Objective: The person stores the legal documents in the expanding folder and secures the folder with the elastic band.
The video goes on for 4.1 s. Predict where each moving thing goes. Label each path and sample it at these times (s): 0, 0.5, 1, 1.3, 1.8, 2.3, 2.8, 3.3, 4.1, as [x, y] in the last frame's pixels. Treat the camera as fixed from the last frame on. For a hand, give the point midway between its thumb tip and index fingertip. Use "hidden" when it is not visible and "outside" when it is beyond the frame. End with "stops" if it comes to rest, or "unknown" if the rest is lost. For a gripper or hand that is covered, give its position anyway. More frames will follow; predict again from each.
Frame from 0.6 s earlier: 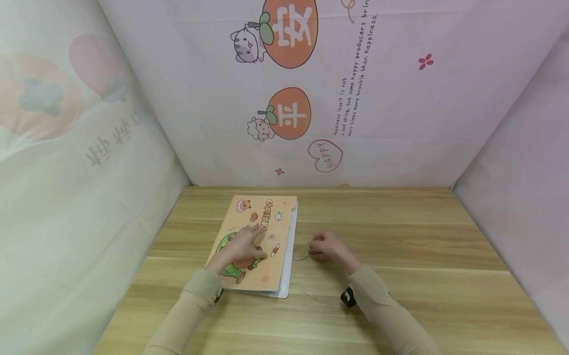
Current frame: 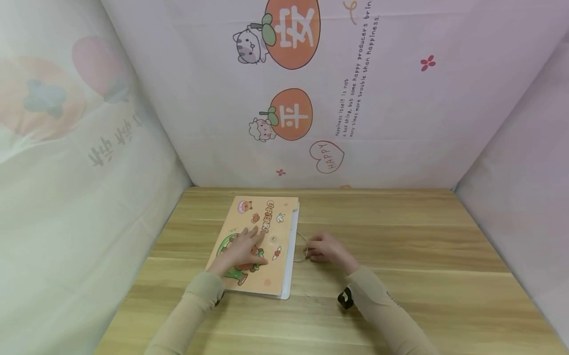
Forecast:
orange cartoon expanding folder with elastic loop: [257, 247] [265, 245] [273, 245] [277, 246] stops
left hand: [271, 247] [280, 247] [290, 248] [294, 250] [290, 252] stops
right hand: [311, 247] [310, 243] [309, 240] [310, 241] [314, 240] [312, 242] [306, 244] [303, 240] [300, 243]

